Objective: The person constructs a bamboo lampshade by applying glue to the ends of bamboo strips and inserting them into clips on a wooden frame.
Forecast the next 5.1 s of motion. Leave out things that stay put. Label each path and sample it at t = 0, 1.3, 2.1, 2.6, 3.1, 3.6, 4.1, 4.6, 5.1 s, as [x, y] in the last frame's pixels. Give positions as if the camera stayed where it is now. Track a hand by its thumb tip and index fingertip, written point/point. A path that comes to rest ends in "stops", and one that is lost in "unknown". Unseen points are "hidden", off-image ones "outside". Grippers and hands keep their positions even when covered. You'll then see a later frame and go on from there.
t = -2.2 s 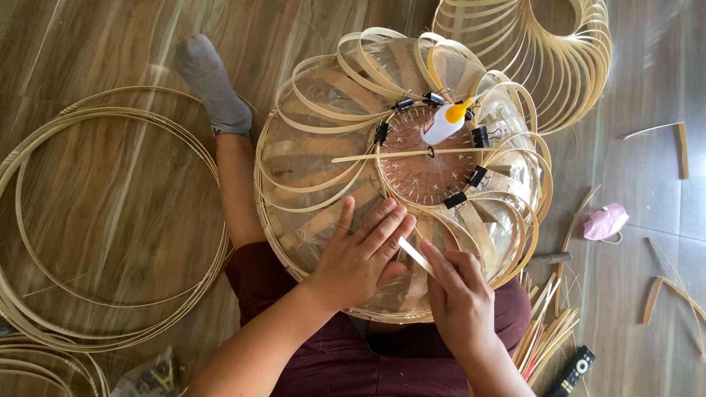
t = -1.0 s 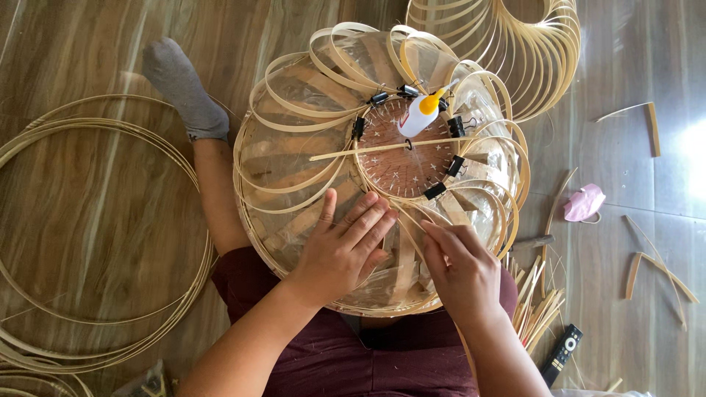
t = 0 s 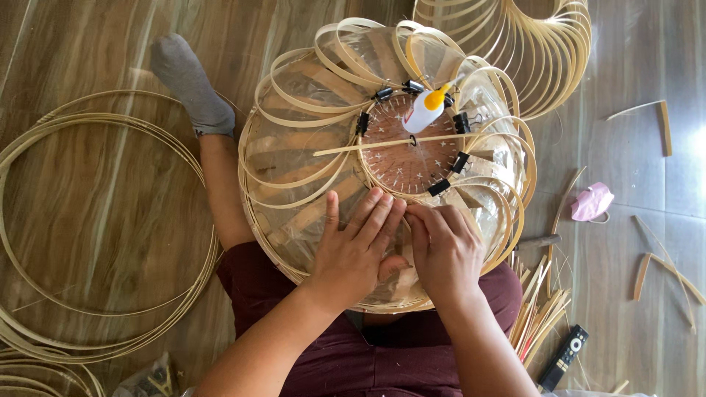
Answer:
thin bamboo strip: [425, 226] [474, 294] stops
thin bamboo strip: hidden hidden hidden [432, 230] [455, 269] [466, 335] [440, 244] [424, 232] [419, 240]
round bamboo lampshade frame: [386, 168] [431, 163] [387, 179] [370, 177] [365, 176] [368, 177] [372, 176] [368, 172] [362, 176]
left hand: [409, 264]/[400, 203] [404, 263]/[397, 203] [397, 269]/[391, 216] [396, 267]/[388, 214] [397, 264]/[390, 213] [397, 262]/[392, 212] [396, 263]/[389, 212] stops
right hand: [415, 215]/[412, 206] [531, 320]/[530, 323] [517, 279]/[512, 267] [443, 245]/[440, 228] [448, 269]/[448, 258] [502, 367]/[493, 352] [442, 248]/[431, 227] [425, 239]/[413, 219] [416, 237]/[409, 220]

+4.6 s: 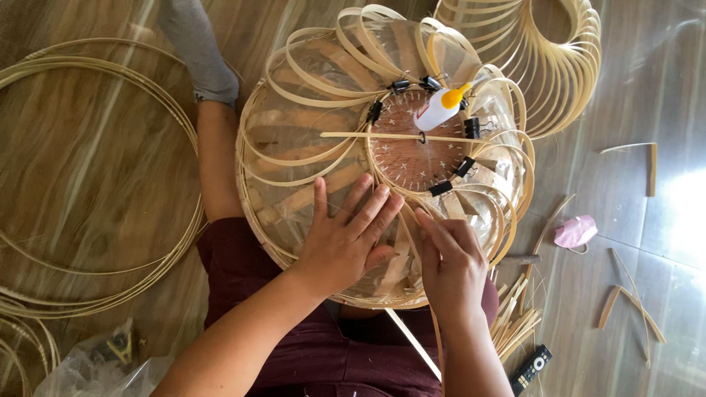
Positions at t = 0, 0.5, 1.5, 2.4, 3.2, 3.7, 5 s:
thin bamboo strip: [430, 228] [424, 235] [418, 232] [410, 230] [446, 377] hidden [474, 268]
round bamboo lampshade frame: [384, 161] [377, 164] [369, 167] [362, 166] [413, 163] [430, 159] [391, 162]
left hand: [395, 253]/[398, 200] [394, 254]/[397, 200] [391, 256]/[394, 202] [394, 254]/[394, 198] [409, 256]/[413, 204] stops
right hand: [430, 235]/[421, 214] [422, 232]/[417, 214] [406, 246]/[403, 227] [406, 243]/[400, 222] [506, 336]/[509, 325] [520, 377]/[523, 359] [463, 254]/[461, 241]

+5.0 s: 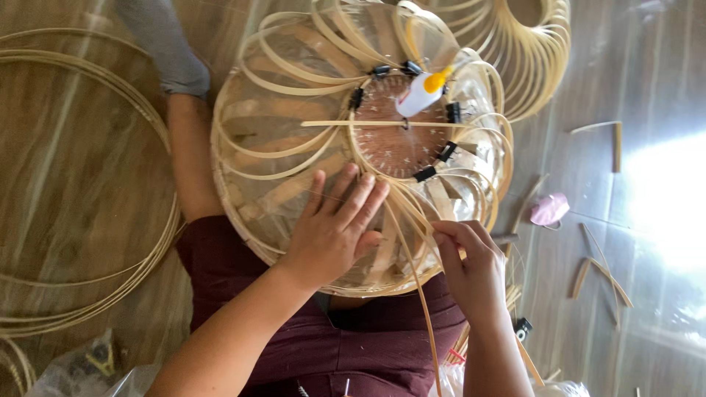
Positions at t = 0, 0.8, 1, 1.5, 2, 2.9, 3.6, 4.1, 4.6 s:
white glue bottle with yellow nozzle: [421, 94] [421, 94] [421, 94] [421, 94] [421, 94] [422, 91] [435, 196] [419, 199] [424, 201]
thin bamboo strip: [452, 248] [442, 239] [442, 239] [438, 236] [436, 234] hidden hidden hidden hidden
round bamboo lampshade frame: [362, 148] [358, 148] [357, 147] [355, 149] [354, 152] [366, 162] [349, 158] [341, 155] [340, 154]
right hand: [441, 235]/[438, 223] [432, 225]/[428, 212] [431, 223]/[426, 211] [430, 220]/[426, 209] [429, 220]/[426, 210] [406, 120]/[445, 80] [416, 209]/[438, 173] [399, 208]/[418, 183] [405, 205]/[426, 185]

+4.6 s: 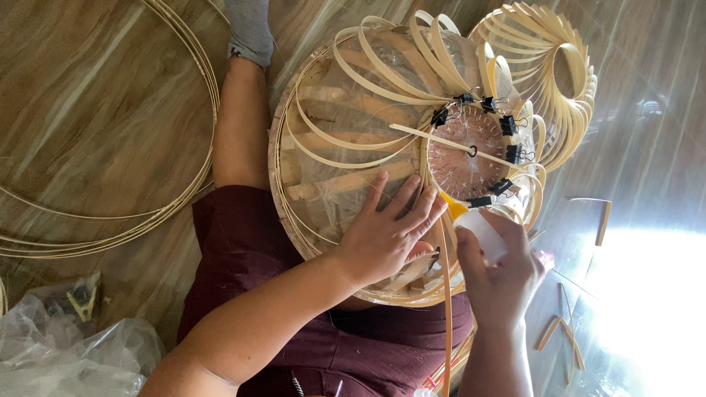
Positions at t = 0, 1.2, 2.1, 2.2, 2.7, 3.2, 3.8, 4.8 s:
white glue bottle with yellow nozzle: [477, 230] [486, 239] [495, 240] [507, 239] [487, 125] [480, 117] stops
black binder clip: [480, 202] [480, 202] [480, 202] [480, 202] hidden hidden [479, 207] [431, 176]
round bamboo lampshade frame: [406, 164] [411, 160] [413, 157] [415, 157] [421, 181] [422, 185] [427, 181] [416, 167]
right hand: [461, 229]/[486, 217] [471, 234]/[495, 223] [487, 238]/[505, 227] [497, 233]/[511, 222] [469, 142]/[507, 121] [477, 193]/[492, 166] [476, 218]/[477, 195] [439, 172]/[446, 165]

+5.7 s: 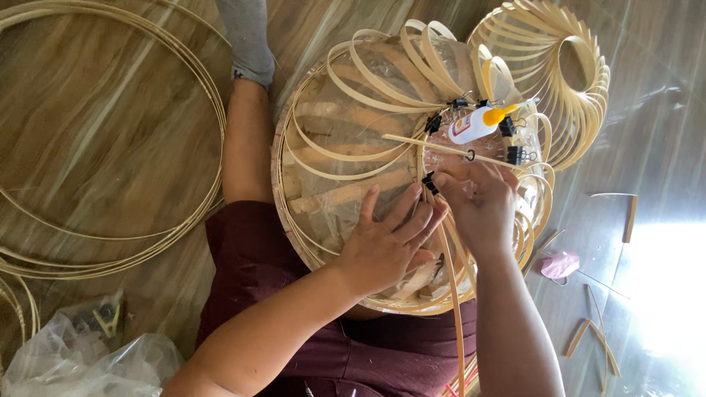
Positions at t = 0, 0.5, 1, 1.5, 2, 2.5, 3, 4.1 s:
black binder clip: [505, 186] [505, 186] [505, 186] [499, 187] [501, 190] [477, 191] [442, 192] [446, 186]
round bamboo lampshade frame: [411, 172] [413, 172] [417, 171] [419, 167] [419, 166] [410, 169] [406, 165] [441, 166]
left hand: [430, 257]/[441, 208] [431, 256]/[440, 206] [430, 255]/[444, 210] [434, 253]/[452, 216] [432, 254]/[447, 215] [433, 256]/[447, 213] [431, 255]/[444, 209] [343, 224]/[336, 188]
right hand: [438, 179]/[445, 171] [483, 192]/[498, 170] [511, 203]/[519, 173] [504, 204]/[498, 177] [512, 201]/[503, 180] [490, 195]/[494, 178] [446, 195]/[452, 181] [368, 389]/[373, 356]

